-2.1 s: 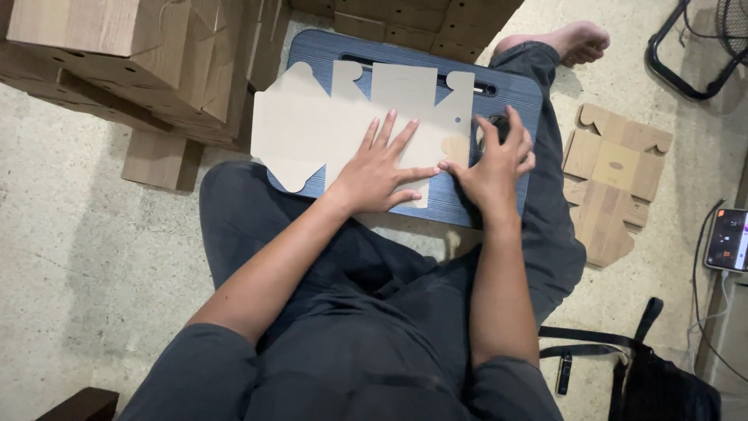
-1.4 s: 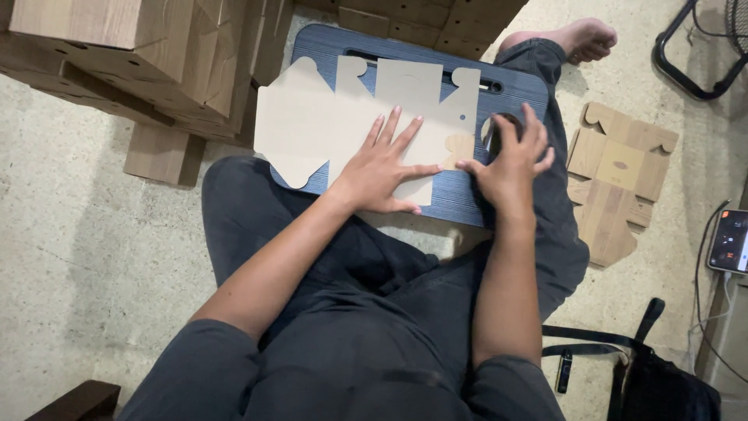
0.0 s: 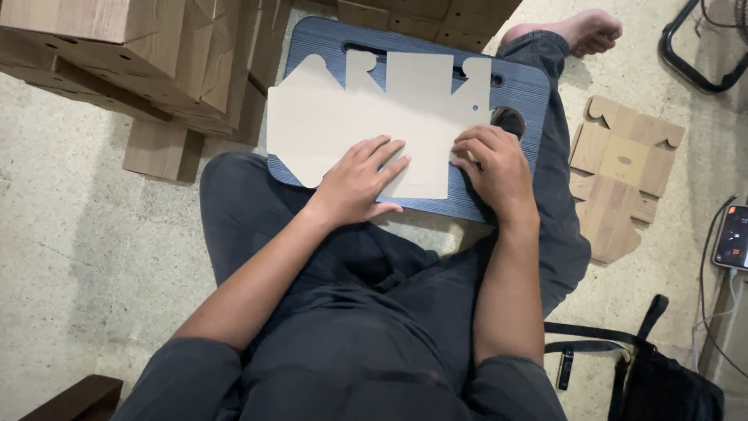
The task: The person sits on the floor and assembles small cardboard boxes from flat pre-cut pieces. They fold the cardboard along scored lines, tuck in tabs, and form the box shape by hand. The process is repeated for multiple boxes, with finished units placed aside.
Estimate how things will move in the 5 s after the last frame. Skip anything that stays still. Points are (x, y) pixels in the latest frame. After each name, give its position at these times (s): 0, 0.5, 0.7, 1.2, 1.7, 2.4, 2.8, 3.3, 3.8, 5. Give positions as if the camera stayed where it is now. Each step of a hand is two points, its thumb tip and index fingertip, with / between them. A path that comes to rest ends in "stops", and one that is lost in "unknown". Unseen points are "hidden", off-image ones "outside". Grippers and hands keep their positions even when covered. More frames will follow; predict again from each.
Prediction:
die-cut cardboard box blank: (380, 123) (378, 115) (382, 115) (383, 114) (386, 114) (397, 116) (400, 125) (422, 117) (425, 117) (425, 125)
left hand: (397, 212)/(411, 158) (400, 160)/(397, 129) (396, 152)/(373, 105) (388, 151)/(373, 109) (394, 152)/(380, 107) (394, 208)/(387, 142) (370, 205)/(387, 169) (395, 157)/(393, 118) (387, 158)/(383, 119) (346, 196)/(366, 170)
right hand: (452, 161)/(456, 150) (450, 158)/(454, 148) (436, 164)/(454, 136) (437, 157)/(456, 115) (432, 155)/(457, 106) (443, 165)/(466, 120) (453, 166)/(449, 153) (401, 164)/(424, 139) (406, 162)/(430, 127) (411, 179)/(428, 132)

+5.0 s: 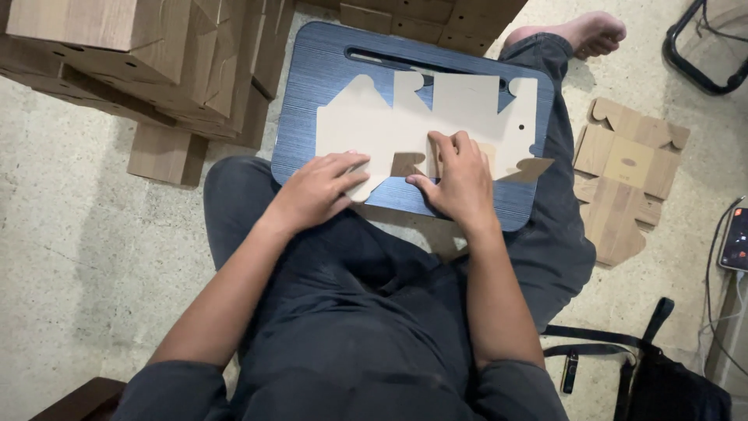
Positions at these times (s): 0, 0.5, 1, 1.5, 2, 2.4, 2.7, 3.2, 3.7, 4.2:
die-cut cardboard box blank: (428, 129) (429, 124) (455, 123) (465, 122) (470, 121) (468, 122) (466, 122) (413, 131) (390, 132) (384, 123)
left hand: (349, 200)/(369, 174) (361, 164)/(352, 132) (390, 161)/(382, 133) (395, 159)/(386, 137) (387, 165)/(389, 138) (376, 166)/(379, 141) (382, 170)/(379, 141) (389, 179)/(388, 164) (416, 188)/(411, 147) (419, 183)/(419, 140)
right hand: (414, 183)/(431, 136) (407, 170)/(422, 148) (435, 150)/(440, 147) (401, 171)/(428, 146) (399, 171)/(429, 130) (409, 172)/(430, 124) (410, 173)/(424, 131) (439, 186)/(415, 144) (487, 150)/(495, 123) (442, 188)/(446, 151)

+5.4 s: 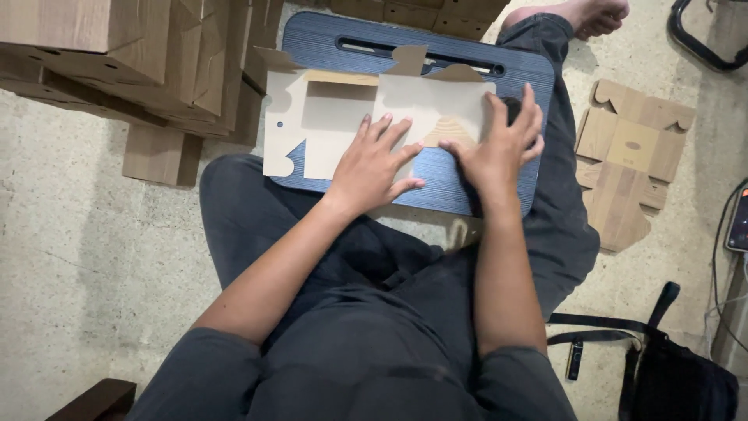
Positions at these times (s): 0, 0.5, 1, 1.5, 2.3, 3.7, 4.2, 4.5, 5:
die-cut cardboard box blank: (380, 115) (379, 115) (386, 115) (391, 112) (393, 112) (431, 131) (441, 116) (450, 116) (451, 117)
left hand: (424, 185)/(420, 147) (422, 191)/(420, 147) (402, 191)/(410, 128) (403, 141)/(392, 116) (396, 140)/(390, 113) (383, 190)/(394, 168) (387, 147)/(372, 117) (387, 148)/(381, 117) (386, 148)/(382, 116)
right hand: (444, 150)/(488, 98) (435, 150)/(473, 101) (464, 133)/(471, 119) (457, 137)/(459, 138) (415, 149)/(438, 130) (462, 158)/(456, 145) (403, 157)/(451, 146) (436, 155)/(466, 140) (431, 156)/(462, 141)

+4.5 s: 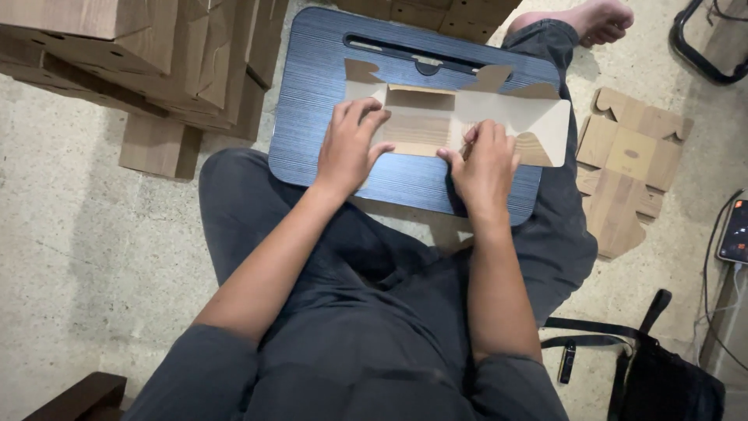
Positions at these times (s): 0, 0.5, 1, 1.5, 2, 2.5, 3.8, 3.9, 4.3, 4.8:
die-cut cardboard box blank: (456, 117) (457, 118) (456, 118) (469, 125) (469, 121) (470, 121) (463, 118) (466, 118) (472, 121) (474, 120)
left hand: (391, 147)/(387, 115) (391, 147)/(388, 115) (390, 154)/(389, 119) (381, 210)/(394, 165) (382, 155)/(365, 116) (380, 159)/(370, 115) (395, 145)/(396, 143) (400, 144)/(403, 143) (410, 143)/(416, 136) (420, 152)/(424, 141)
right hand: (440, 156)/(472, 142) (436, 157)/(467, 143) (434, 159)/(464, 144) (447, 160)/(436, 154) (387, 166)/(428, 154) (392, 163)/(423, 152) (439, 150)/(429, 149) (440, 150)/(429, 149) (435, 147)/(427, 149) (433, 147)/(429, 148)

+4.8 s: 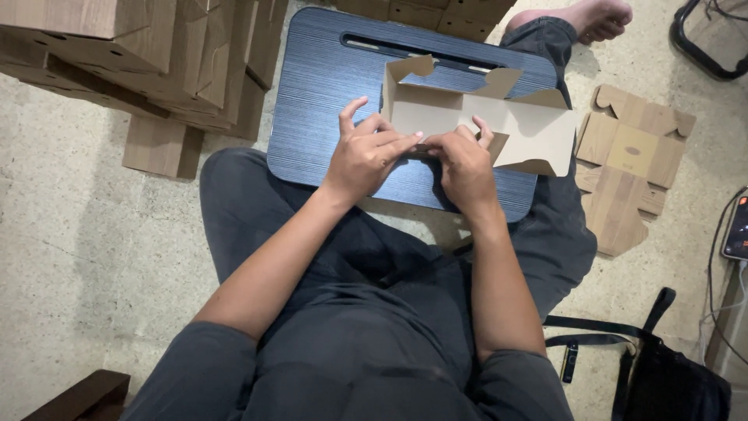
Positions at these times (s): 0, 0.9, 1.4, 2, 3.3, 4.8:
die-cut cardboard box blank: (470, 117) (461, 117) (455, 118) (456, 115) (439, 109) (370, 111)
left hand: (417, 149)/(420, 139) (410, 144)/(418, 134) (401, 141)/(415, 133) (405, 142)/(408, 138) (390, 157)/(390, 148) (392, 148)/(399, 142)
right hand: (430, 145)/(426, 146) (460, 157)/(475, 120) (449, 144)/(446, 149) (440, 138)/(436, 145) (464, 145)/(456, 157) (413, 163)/(424, 142)

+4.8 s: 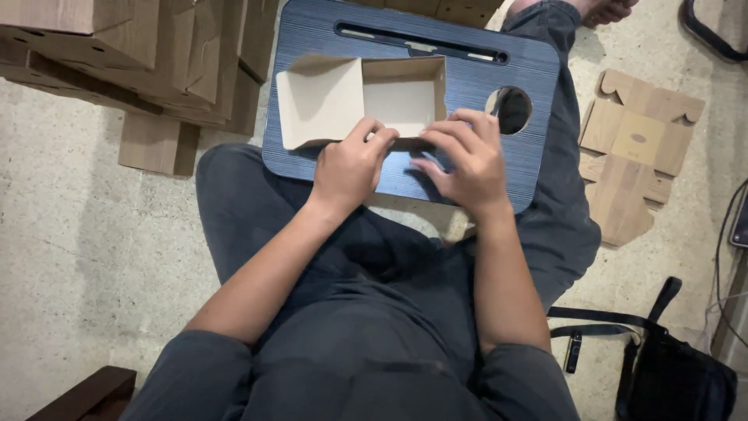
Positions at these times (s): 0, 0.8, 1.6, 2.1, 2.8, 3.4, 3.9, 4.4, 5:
die-cut cardboard box blank: (365, 103) (373, 94) (376, 93) (377, 93) (376, 93) (375, 94) (375, 95) (381, 85) (409, 96)
left hand: (388, 141)/(395, 134) (381, 134)/(387, 130) (385, 134)/(389, 133) (386, 133)/(390, 135) (392, 137)/(394, 133) (382, 134)/(380, 133) (392, 137)/(397, 137) (387, 136)/(392, 126) (356, 121)/(373, 93)
right hand: (410, 156)/(421, 134) (450, 127)/(452, 131) (425, 135)/(427, 141) (423, 134)/(429, 139) (420, 134)/(422, 142) (419, 135)/(424, 140) (418, 135)/(423, 141) (406, 145)/(412, 150) (449, 128)/(435, 124)

